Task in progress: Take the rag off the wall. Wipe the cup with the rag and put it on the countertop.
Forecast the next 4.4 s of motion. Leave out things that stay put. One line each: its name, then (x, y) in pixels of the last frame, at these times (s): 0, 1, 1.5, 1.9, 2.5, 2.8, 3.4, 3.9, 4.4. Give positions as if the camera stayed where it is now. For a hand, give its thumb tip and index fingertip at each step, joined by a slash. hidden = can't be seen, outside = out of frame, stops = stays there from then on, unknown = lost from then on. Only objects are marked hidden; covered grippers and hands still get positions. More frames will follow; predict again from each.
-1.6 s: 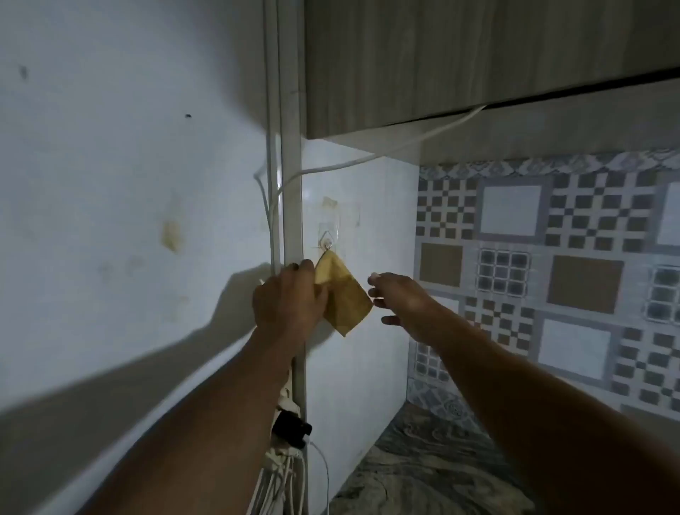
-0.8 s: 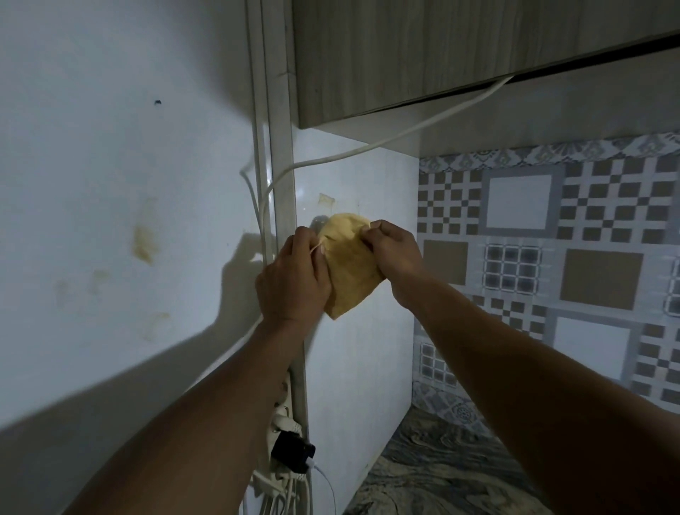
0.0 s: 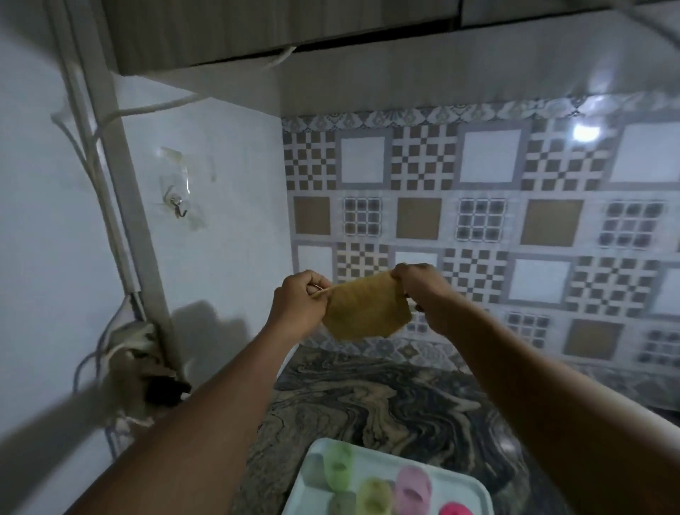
yellow rag: (367, 307) (410, 494) (413, 459) (424, 452) (445, 502) outside (410, 459) outside outside
yellow plastic cup: (374, 497) (374, 497) (374, 497) (374, 497) (374, 497) (384, 502) (381, 488) (412, 491) (422, 493)
left hand: (327, 291)/(331, 288) (384, 451)/(381, 454) (398, 423)/(396, 424) (419, 423)/(415, 425) (386, 451)/(392, 457) outside (399, 465)/(402, 474) (423, 469)/(420, 473) (432, 461)/(433, 472)
right hand: (394, 268)/(391, 278) (433, 481)/(424, 481) (423, 453)/(421, 445) (425, 445)/(424, 436) (438, 494)/(428, 488) outside/(436, 514) (408, 464)/(402, 447) (438, 479)/(414, 472) (440, 481)/(413, 471)

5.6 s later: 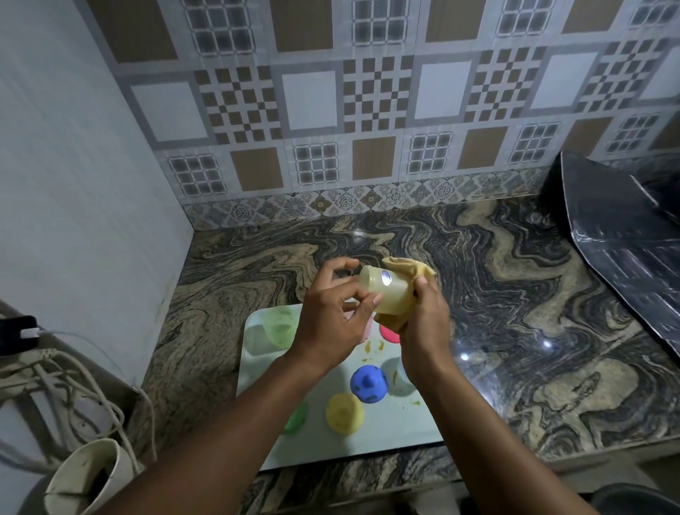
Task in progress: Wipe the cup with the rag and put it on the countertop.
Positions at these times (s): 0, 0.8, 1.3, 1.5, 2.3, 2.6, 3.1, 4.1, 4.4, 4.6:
yellow rag: (409, 284) (404, 272) (401, 283) (398, 281) (405, 310) (357, 285) (388, 314) (382, 280) (361, 279) (355, 285)
yellow plastic cup: (385, 290) (381, 295) (382, 303) (378, 303) (368, 310) (342, 291) (358, 272) (360, 272) (338, 272) (336, 286)
left hand: (377, 291)/(366, 303) (398, 314)/(385, 265) (378, 328)/(394, 282) (375, 327)/(380, 277) (373, 335)/(369, 282) (364, 315)/(357, 278) (354, 269)/(356, 252) (376, 289)/(363, 246) (363, 278)/(336, 250) (339, 303)/(342, 262)
right hand: (418, 279)/(395, 266) (411, 277)/(391, 270) (401, 287)/(386, 280) (399, 287)/(383, 281) (407, 297)/(389, 290) (373, 294)/(358, 278) (398, 296)/(376, 296) (383, 261)/(361, 267) (360, 262)/(345, 267) (349, 269)/(338, 272)

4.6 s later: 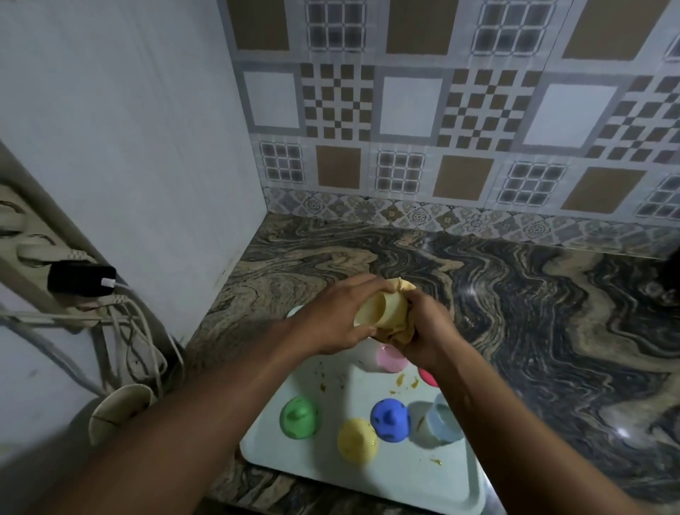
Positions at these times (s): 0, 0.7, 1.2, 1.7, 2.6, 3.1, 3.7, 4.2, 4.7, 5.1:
yellow rag: (402, 315) (408, 307) (418, 304) (409, 314) (422, 365) (364, 293) (382, 275) (378, 270) (394, 286) (394, 268)
yellow plastic cup: (381, 311) (360, 286) (358, 292) (352, 295) stops
yellow cup lid: (357, 441) (357, 441) (357, 441) (357, 441) (352, 436) (348, 294) (361, 258) (364, 279) (378, 289) (376, 274)
left hand: (379, 332)/(393, 289) (363, 303)/(361, 268) (361, 309)/(356, 267) (359, 329)/(355, 320) (350, 431)/(349, 418) (349, 281)/(344, 279) (358, 258)/(349, 256) (360, 237)/(356, 242) (364, 271)/(371, 268) (375, 256)/(376, 245)
right hand: (399, 297)/(387, 296) (412, 300)/(407, 301) (422, 296)/(417, 297) (417, 311)/(407, 308) (430, 359)/(414, 354) (386, 309)/(362, 284) (403, 250)/(371, 254) (377, 260)/(376, 259) (378, 263)/(382, 262) (393, 258)/(393, 259)

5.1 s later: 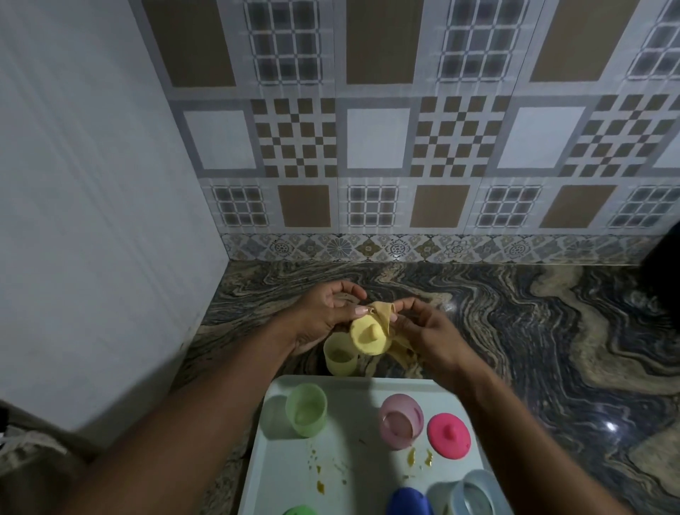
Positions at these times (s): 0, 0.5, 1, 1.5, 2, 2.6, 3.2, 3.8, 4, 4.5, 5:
yellow rag: (390, 327) (391, 328) (392, 326) (388, 332) (399, 343) (391, 316) (381, 320) (376, 324) (376, 323) (376, 311) (388, 317)
yellow cup lid: (369, 334) (369, 334) (371, 331) (363, 335) (374, 338) (374, 323) (365, 316) (357, 326) (361, 329) (360, 321) (375, 329)
left hand: (365, 314)/(365, 300) (367, 313)/(364, 298) (374, 311)/(369, 300) (377, 279)/(365, 310) (366, 275)/(379, 308) (347, 263)/(364, 287) (318, 272)/(340, 289) (335, 274)/(354, 303) (342, 275)/(358, 299) (326, 268)/(345, 286) (371, 327)/(370, 308)
right hand: (388, 317)/(386, 316) (388, 320)/(389, 316) (385, 313)/(389, 311) (379, 317)/(384, 315) (393, 323)/(397, 328) (391, 313)/(391, 320) (379, 318)/(381, 324) (374, 315)/(377, 319) (376, 314)/(377, 319) (374, 313)/(376, 319) (389, 308)/(393, 315)

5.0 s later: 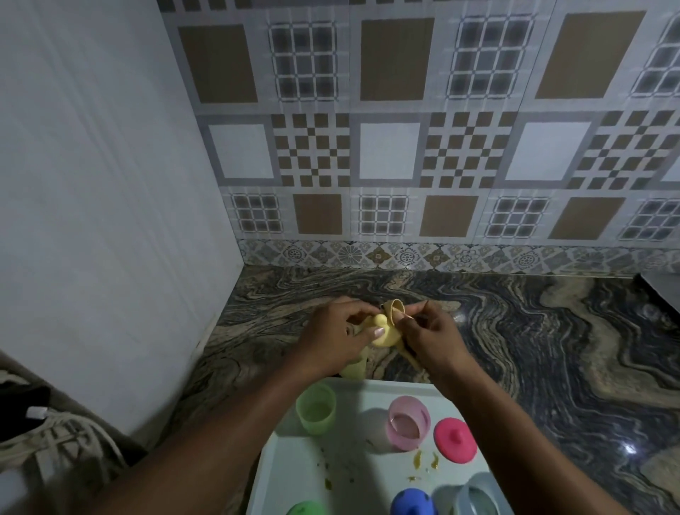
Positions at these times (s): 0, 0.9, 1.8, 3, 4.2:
yellow rag: (396, 320) (407, 345) (393, 362) (384, 334) (394, 396)
yellow cup lid: (384, 330) (353, 352) (345, 347) (336, 350) (336, 350)
green plastic cup: (316, 409) (316, 409) (316, 409) (366, 371) (378, 373)
left hand: (380, 329)/(379, 311) (355, 346)/(351, 337) (348, 344)/(337, 336) (365, 352)/(376, 346) (387, 352)/(389, 357)
right hand: (397, 311)/(401, 318) (417, 332)/(407, 333) (389, 330)/(381, 347) (389, 342)/(369, 327) (404, 333)/(374, 346)

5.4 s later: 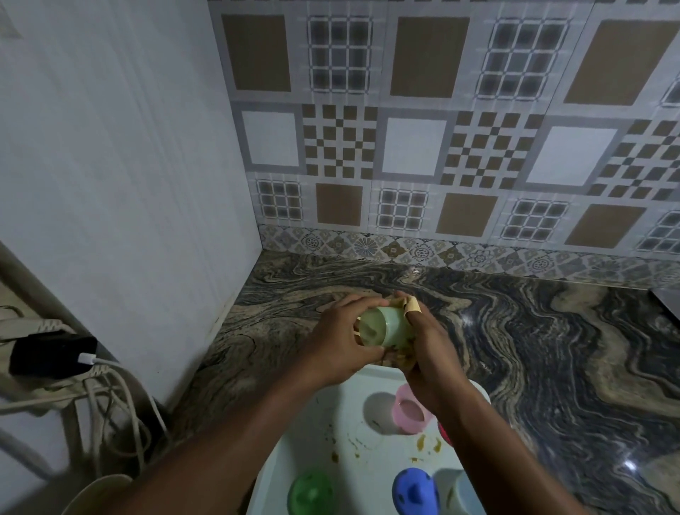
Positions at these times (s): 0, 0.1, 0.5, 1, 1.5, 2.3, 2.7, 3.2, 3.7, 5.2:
yellow rag: (407, 324) (407, 325) (402, 327) (394, 326) (405, 351) (418, 343) (399, 361) (372, 412) (371, 405) (373, 372)
green plastic cup: (384, 327) (384, 327) (380, 335) (373, 344) (359, 347) (329, 335) (325, 340) stops
green cup lid: (311, 494) (311, 494) (311, 494) (311, 494) (311, 494) (311, 494) (311, 494) (314, 505) (324, 437) (356, 392)
left hand: (391, 352)/(390, 300) (395, 352)/(388, 298) (390, 360)/(381, 299) (384, 366)/(376, 311) (366, 370)/(358, 315) (332, 347)/(325, 307) (326, 375)/(319, 361) (310, 513)/(310, 480) (317, 432)/(317, 429) (342, 357)/(338, 355)
right hand: (408, 310)/(394, 292) (408, 308)/(392, 296) (402, 309)/(384, 299) (397, 315)/(378, 311) (416, 330)/(397, 330) (430, 318)/(411, 320) (427, 328)/(385, 335) (374, 398)/(364, 399) (372, 394)/(358, 399) (371, 359)/(359, 361)

